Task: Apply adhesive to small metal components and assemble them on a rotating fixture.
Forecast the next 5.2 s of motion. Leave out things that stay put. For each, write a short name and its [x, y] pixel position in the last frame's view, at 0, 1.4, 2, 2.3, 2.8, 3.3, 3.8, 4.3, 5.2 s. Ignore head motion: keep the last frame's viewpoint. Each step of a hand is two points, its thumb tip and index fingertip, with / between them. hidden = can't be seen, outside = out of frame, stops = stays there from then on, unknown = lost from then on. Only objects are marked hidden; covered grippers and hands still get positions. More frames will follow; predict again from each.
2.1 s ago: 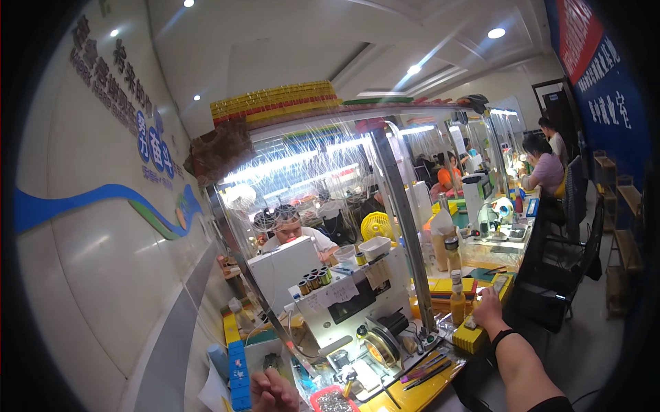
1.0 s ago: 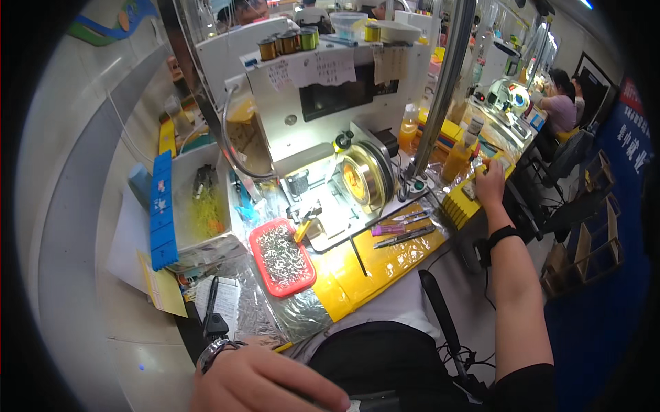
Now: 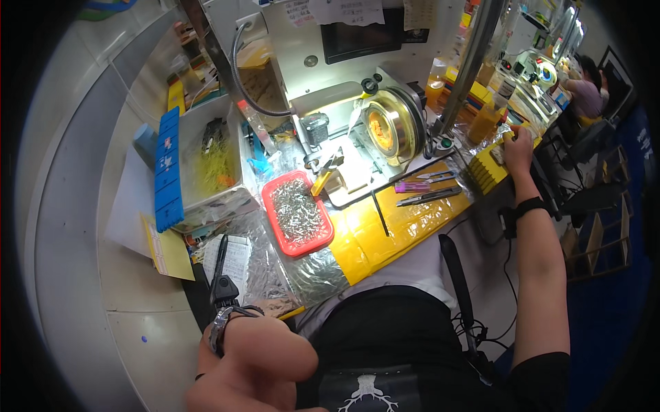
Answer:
left hand: outside outside [170, 207]/[159, 177] [182, 194]/[168, 162] outside outside [169, 224]/[141, 190] [150, 208]/[149, 172] [313, 156]/[325, 133]
right hand: [506, 132]/[513, 128] [507, 133]/[513, 129] [508, 135]/[514, 131] [506, 134]/[512, 130] [506, 135]/[511, 134] [508, 136]/[512, 134] [507, 136]/[511, 133] [505, 132]/[509, 128] [475, 297]/[445, 303]

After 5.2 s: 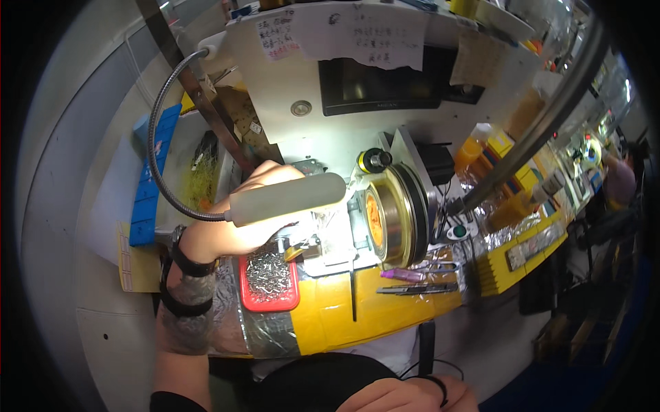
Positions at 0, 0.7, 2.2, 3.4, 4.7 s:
left hand: [291, 221]/[311, 198] [296, 219]/[299, 216] [321, 301]/[317, 300] [303, 260]/[300, 254] [318, 296]/[316, 294]
right hand: outside outside [329, 237]/[327, 244] [379, 389]/[433, 260] [357, 289]/[351, 281]

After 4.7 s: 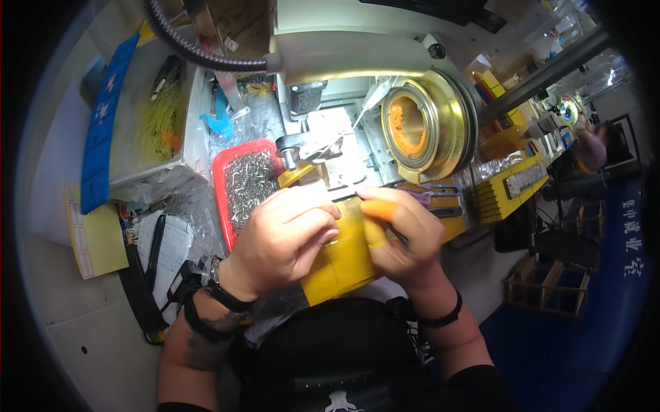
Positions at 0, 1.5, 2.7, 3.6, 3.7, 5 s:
blue-handled scissors: [437, 192] [435, 189] [458, 182] [458, 180] [457, 182] [466, 181]
left hand: [327, 231]/[327, 227] [309, 239]/[295, 239] [279, 176]/[274, 166] [285, 162]/[285, 161] [284, 164]/[286, 162] [286, 165]/[289, 149]
right hand: [373, 217]/[370, 206] [453, 193]/[451, 175] [455, 186]/[460, 186] [454, 183]/[461, 187] [455, 183]/[461, 187] [466, 186]/[471, 184]

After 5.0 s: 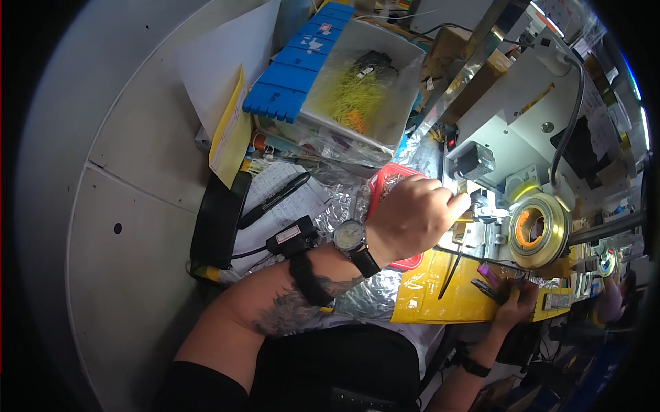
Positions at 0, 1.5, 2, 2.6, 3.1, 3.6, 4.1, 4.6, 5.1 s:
blue-handled scissors: [519, 283] [505, 307] [489, 253] [488, 243] [489, 253] [491, 246] [504, 305] [497, 271] [498, 272]
left hand: [452, 209]/[459, 199] [439, 188]/[439, 195] [500, 158]/[500, 174] [504, 163]/[496, 188] [471, 203]/[472, 200] [491, 210]/[491, 205] [401, 49]/[394, 49] [363, 31]/[340, 34] [410, 43]/[394, 54]
right hand: [515, 287]/[520, 287] [501, 305]/[508, 297] [499, 239]/[486, 242] [494, 231]/[488, 243] [495, 237]/[489, 249] [495, 232]/[493, 246] [515, 298]/[494, 290] [498, 283]/[502, 271] [499, 291]/[504, 275]

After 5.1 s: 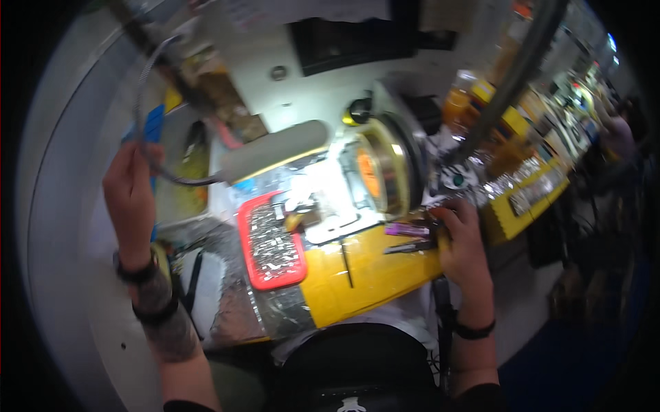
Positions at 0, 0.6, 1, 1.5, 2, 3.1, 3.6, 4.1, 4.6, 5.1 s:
white glue bottle: hidden hidden hidden hidden hidden hidden [554, 121] [445, 211] [389, 197] [543, 193]
yellow clamp lever: [296, 220] [298, 218] [300, 210] hidden hidden hidden hidden [264, 216] stops
left hand: [149, 145]/[157, 153] [298, 223]/[279, 184] [291, 217]/[284, 181] [344, 161]/[347, 125] [319, 232]/[317, 210] [315, 236]/[315, 230] [322, 224]/[322, 223] [326, 229]/[330, 216] [332, 231]/[332, 219] [328, 237]/[333, 225]
right hand: [444, 232]/[437, 214] [325, 189]/[326, 192] [331, 180]/[326, 190] [331, 183]/[326, 193] [340, 222]/[336, 228] [435, 262]/[437, 251] [547, 124]/[551, 116] [495, 222]/[470, 145] [381, 212]/[407, 146] [590, 186]/[564, 138]

